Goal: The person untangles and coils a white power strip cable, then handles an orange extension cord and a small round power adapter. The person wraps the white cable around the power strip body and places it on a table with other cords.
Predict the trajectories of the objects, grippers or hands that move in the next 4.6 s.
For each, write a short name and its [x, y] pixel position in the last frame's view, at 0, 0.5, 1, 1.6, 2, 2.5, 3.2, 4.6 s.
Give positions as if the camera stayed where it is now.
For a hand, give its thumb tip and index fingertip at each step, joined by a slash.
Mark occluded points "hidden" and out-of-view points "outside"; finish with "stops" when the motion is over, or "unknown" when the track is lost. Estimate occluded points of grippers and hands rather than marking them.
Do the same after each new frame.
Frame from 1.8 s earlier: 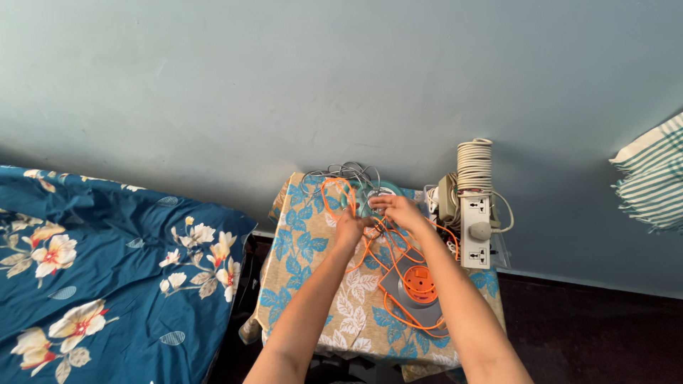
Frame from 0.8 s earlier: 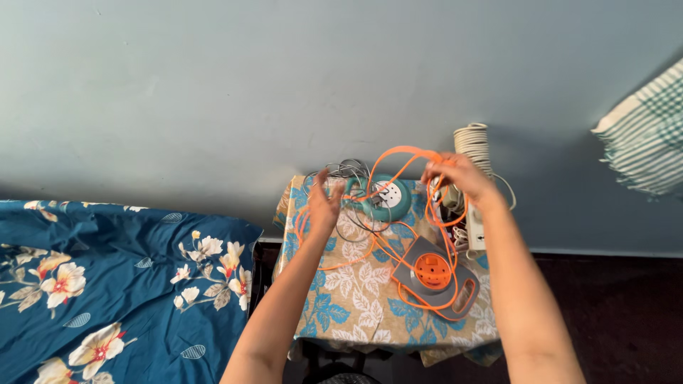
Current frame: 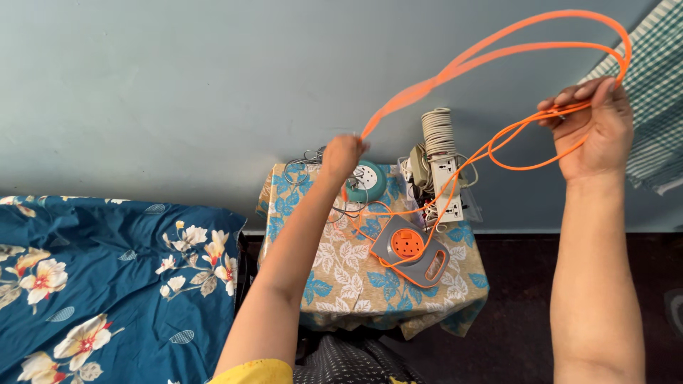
grey and orange extension reel: [408, 247] [408, 247] [408, 247] [408, 247] [408, 247] [410, 243] [444, 98] [408, 121]
orange extension cord: [502, 96] [471, 102] [473, 90] [392, 90] [357, 152] [363, 156] [369, 198] [393, 203]
left hand: [369, 144]/[359, 148] [363, 91]/[358, 92] [371, 138]/[360, 137] [372, 123]/[382, 129] [333, 137]/[340, 137] [339, 155]/[327, 140] [377, 137]/[365, 112] [388, 137]/[363, 113]
right hand: [612, 84]/[581, 110] [540, 83]/[512, 97] [536, 8]/[495, 16] [416, 81]/[397, 72] [425, 224]/[432, 236] [438, 248]/[433, 247] [495, 96]/[514, 105] [427, 185]/[423, 183]

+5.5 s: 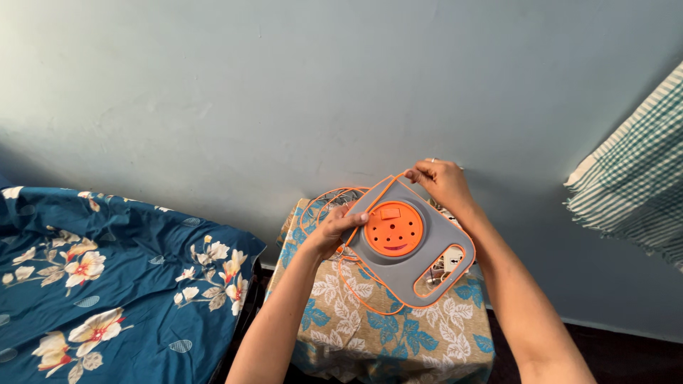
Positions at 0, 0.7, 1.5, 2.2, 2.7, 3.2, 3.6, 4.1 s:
grey and orange extension reel: [401, 237] [384, 188] [361, 179] [355, 222] [354, 234] [362, 207] [359, 178] [352, 178]
orange extension cord: [352, 240] [360, 261] [347, 252] [337, 258] [335, 261] [349, 272] [351, 267] [354, 247]
left hand: [364, 216]/[372, 208] [344, 188]/[354, 183] [335, 183]/[333, 180] [348, 204]/[347, 190] [332, 207]/[347, 201] [327, 191]/[345, 196] [324, 179]/[338, 180] [324, 184]/[333, 186]
right hand: [403, 173]/[417, 177] [377, 230]/[378, 226] [338, 255]/[344, 249] [365, 185]/[385, 178] [383, 180]/[388, 180] [388, 209]/[387, 202] [354, 231]/[351, 219] [343, 246]/[343, 233]

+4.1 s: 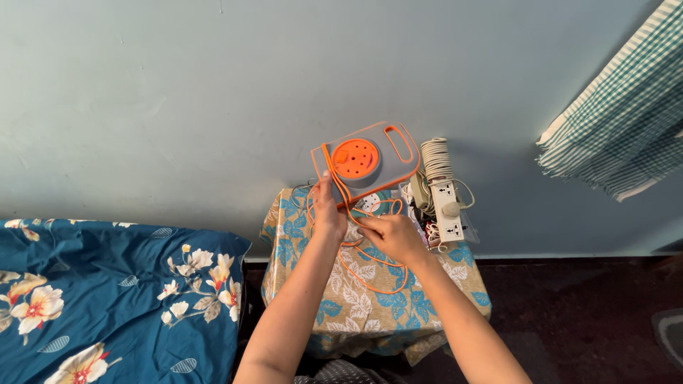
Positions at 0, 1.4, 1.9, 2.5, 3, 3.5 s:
grey and orange extension reel: [361, 161] [390, 204] [392, 173] [383, 135] [349, 107] [218, 70]
orange extension cord: [363, 229] [363, 241] [381, 251] [388, 232] [386, 228] [399, 206]
left hand: [324, 173]/[330, 173] [357, 187]/[359, 177] [345, 165]/[355, 163] [342, 150]/[347, 148] [308, 126]/[318, 127] [176, 116]/[174, 89]
right hand: [360, 230]/[357, 218] [383, 157]/[398, 154] [398, 160]/[393, 164] [380, 186]/[382, 188] [379, 194]/[369, 182] [402, 183]/[396, 182]

